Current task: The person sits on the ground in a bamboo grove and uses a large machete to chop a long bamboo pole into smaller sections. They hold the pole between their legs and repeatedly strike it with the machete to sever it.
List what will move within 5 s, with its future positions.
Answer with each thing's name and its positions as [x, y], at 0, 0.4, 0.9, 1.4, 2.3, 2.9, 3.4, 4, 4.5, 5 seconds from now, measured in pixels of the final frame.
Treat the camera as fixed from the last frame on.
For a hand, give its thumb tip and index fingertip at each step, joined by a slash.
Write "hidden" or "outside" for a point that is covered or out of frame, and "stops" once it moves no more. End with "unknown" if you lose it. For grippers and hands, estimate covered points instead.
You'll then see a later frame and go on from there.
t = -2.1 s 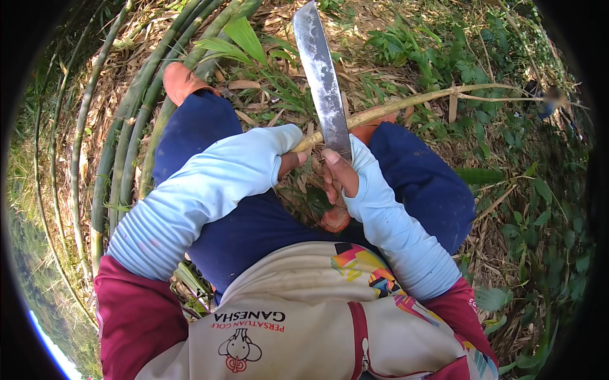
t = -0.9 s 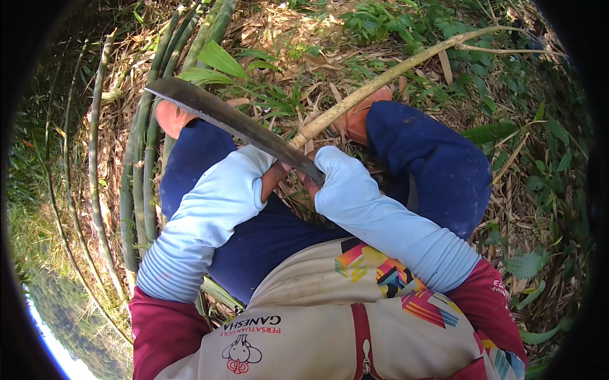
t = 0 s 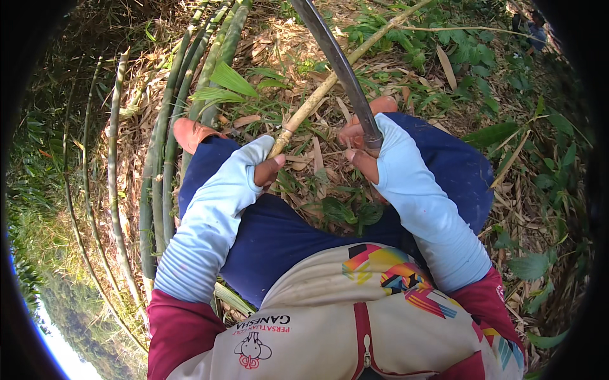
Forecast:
large steel machete: [343, 68] [404, 149] [396, 240] [385, 218] stops
thin yellowish bamboo stick: [278, 147] [276, 179] [281, 167] [283, 177] [158, 231] [151, 223] [168, 228] [179, 233] [124, 218] [61, 207]
bamboo branch with forked twigs: [362, 50] [389, 68] [381, 78] [415, 78] [303, 73] [297, 65] [303, 80] [300, 85] [285, 49] [124, 20]
left hand: [286, 157]/[280, 158] [288, 156]/[292, 150] [290, 156]/[289, 160] [275, 195]/[260, 193] [165, 235]/[154, 242] [157, 224]/[147, 231] [178, 230]/[168, 239] [190, 234]/[182, 243] [133, 221]/[124, 223] [77, 219]/[80, 221]
right hand: [348, 156]/[351, 138] [440, 233]/[444, 186] [431, 287]/[436, 262] [395, 210]/[399, 167] [231, 144]/[245, 126] [237, 131]/[249, 114] [248, 143]/[257, 128] [246, 146]/[259, 130] [222, 105]/[232, 91] [136, 23]/[156, 0]

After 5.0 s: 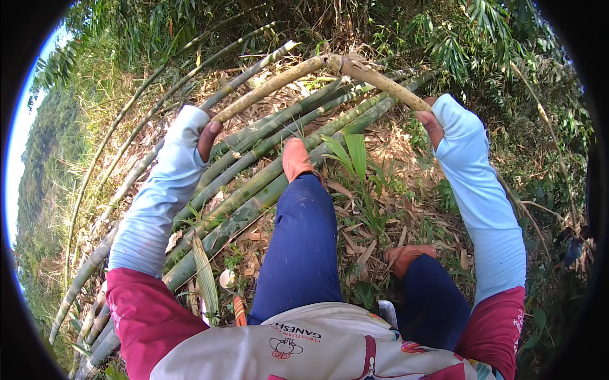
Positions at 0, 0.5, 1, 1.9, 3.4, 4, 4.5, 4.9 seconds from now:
large steel machete: [388, 313] [388, 313] [388, 313] [388, 313] [388, 313] [387, 335] [396, 335] [540, 237]
thin yellowish bamboo stick: [238, 106] [289, 143] [226, 145] [208, 150] [406, 194] [415, 234] [383, 269] [405, 201]
bamboo branch with forked twigs: [409, 98] [443, 128] [460, 162] [463, 170] hidden hidden hidden hidden
left hand: [219, 124]/[213, 126] [267, 183]/[265, 192] [191, 170]/[180, 173] [208, 174]/[207, 188] [389, 210]/[389, 193] [417, 248]/[412, 228] [385, 281]/[382, 261] [408, 229]/[405, 200]
right hand: [416, 114]/[430, 115] [444, 144]/[456, 137] [466, 182]/[473, 171] [478, 191]/[479, 177] unknown

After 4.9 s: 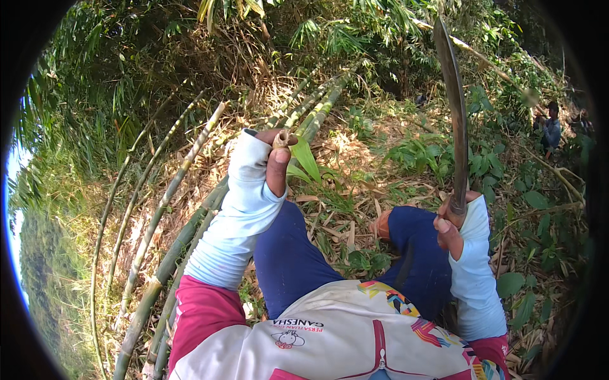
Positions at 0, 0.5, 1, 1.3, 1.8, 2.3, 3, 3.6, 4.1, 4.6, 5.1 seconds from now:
large steel machete: [457, 119] [403, 82] [308, 226] [313, 230] [327, 233] [347, 183] [322, 201] [321, 224] [471, 80] [472, 137] [349, 169]
thin yellowish bamboo stick: [282, 142] [356, 146] [341, 167] [354, 177] [366, 184] [375, 155] [349, 160] [356, 179] [376, 238] [348, 163] [351, 175]
left hand: [285, 150]/[289, 145] [356, 149]/[364, 150] [343, 175]/[347, 166] [349, 178]/[358, 184] [358, 180]/[365, 192] [370, 167]/[371, 166] [348, 165]/[351, 154] [353, 184]/[356, 185] [371, 239]/[368, 231] [352, 166]/[355, 163] [348, 170]/[356, 167]
right hand: [437, 221]/[447, 203] [398, 160]/[409, 150] [380, 183]/[380, 174] [384, 186]/[382, 176] [401, 188]/[397, 180] [424, 172]/[413, 156] [398, 174]/[388, 160] [400, 181]/[394, 174] [486, 131]/[489, 131] [466, 190]/[475, 190] [405, 188]/[410, 175]

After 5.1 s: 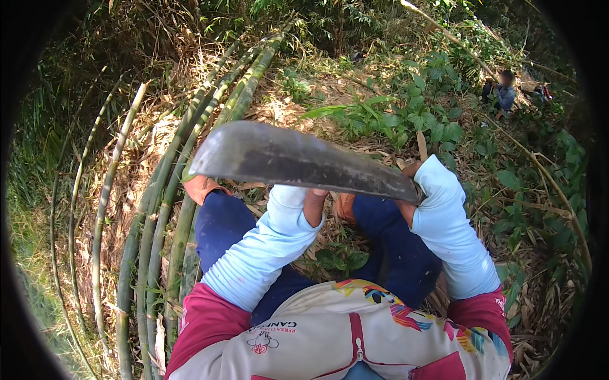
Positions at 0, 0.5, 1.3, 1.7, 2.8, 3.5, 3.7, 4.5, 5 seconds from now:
large steel machete: [309, 163] [284, 266] [333, 332] [322, 331] [338, 274] [395, 165] [323, 329] [329, 336] [345, 312]
thin yellowish bamboo stick: [329, 192] [338, 216] [383, 270] [362, 250] [380, 227] [373, 255] [370, 264] [370, 268] [380, 258]
left hand: [323, 185]/[329, 172] [350, 228]/[347, 221] [386, 266]/[389, 273] [376, 245]/[384, 240] [390, 228]/[387, 234] [383, 274]/[373, 245] [381, 280]/[378, 262] [389, 268]/[387, 259] [402, 252]/[394, 246]
right hand: [394, 194]/[404, 179] [394, 236]/[395, 225] [434, 284]/[440, 277] [420, 280]/[427, 275] [446, 225]/[437, 210] [474, 217]/[480, 201] [422, 278]/[425, 274] [421, 288]/[428, 283] [436, 260]/[439, 253]

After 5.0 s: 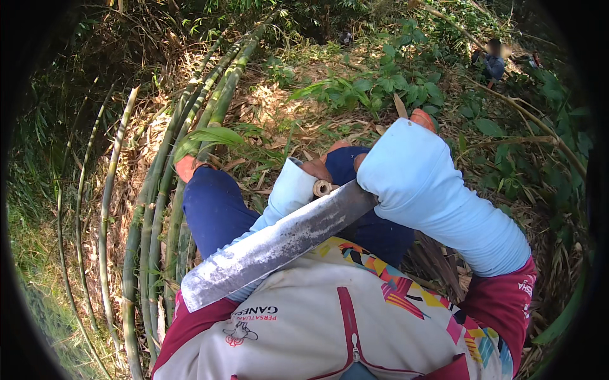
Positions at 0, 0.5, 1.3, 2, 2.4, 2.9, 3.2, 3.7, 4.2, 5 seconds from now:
large steel machete: [284, 240] [449, 43] [263, 248] [276, 252] [296, 252] [451, 52] [324, 114] [263, 253] [267, 256] [397, 54]
thin yellowish bamboo stick: [322, 189] [292, 184] [316, 196] [328, 199] [335, 201] [310, 207] [311, 194] [302, 202] [307, 207] [315, 248]
left hand: [344, 181]/[335, 176] [320, 191]/[303, 184] [339, 207]/[338, 194] [354, 205]/[350, 193] [356, 202]/[344, 195] [336, 207]/[318, 210] [330, 205]/[318, 186] [319, 205]/[308, 201] [327, 210]/[313, 207] [337, 244]/[313, 251]
right hand: [379, 183]/[380, 175] [464, 116]/[464, 109] [366, 204]/[365, 194] [370, 202]/[372, 196] [379, 197]/[376, 191] [468, 120]/[473, 115] [414, 164]/[417, 146] [360, 205]/[361, 200] [357, 208]/[361, 203] [446, 98]/[451, 94]

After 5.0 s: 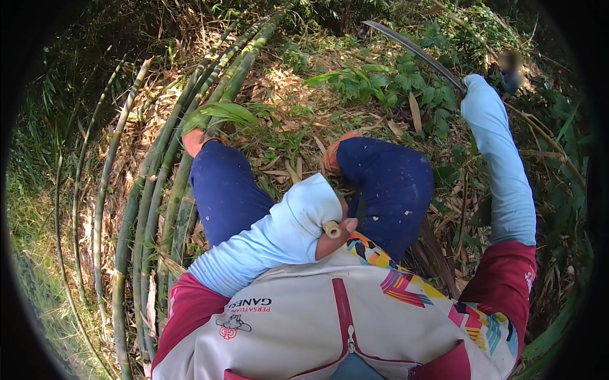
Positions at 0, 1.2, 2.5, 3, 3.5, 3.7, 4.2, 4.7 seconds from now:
large steel machete: [423, 54] [314, 213] [446, 55] [308, 207] [311, 217] [312, 219] [337, 186] [419, 86]
thin yellowish bamboo stick: [331, 229] [360, 176] [328, 158] [349, 164] [361, 176] [362, 180] [367, 159] [355, 164]
left hand: [353, 226]/[328, 232] [367, 196]/[373, 181] [340, 159]/[332, 166] [363, 184]/[357, 170] [360, 193]/[363, 187] [367, 182]/[370, 176] [356, 169]/[363, 163] [360, 171]/[364, 155]
right hand: [464, 103]/[469, 99] [410, 181]/[412, 175] [474, 124]/[476, 116] [409, 180]/[407, 169] [408, 189]/[409, 179] [407, 191]/[406, 182] [432, 169]/[429, 162] [460, 156]/[466, 141]

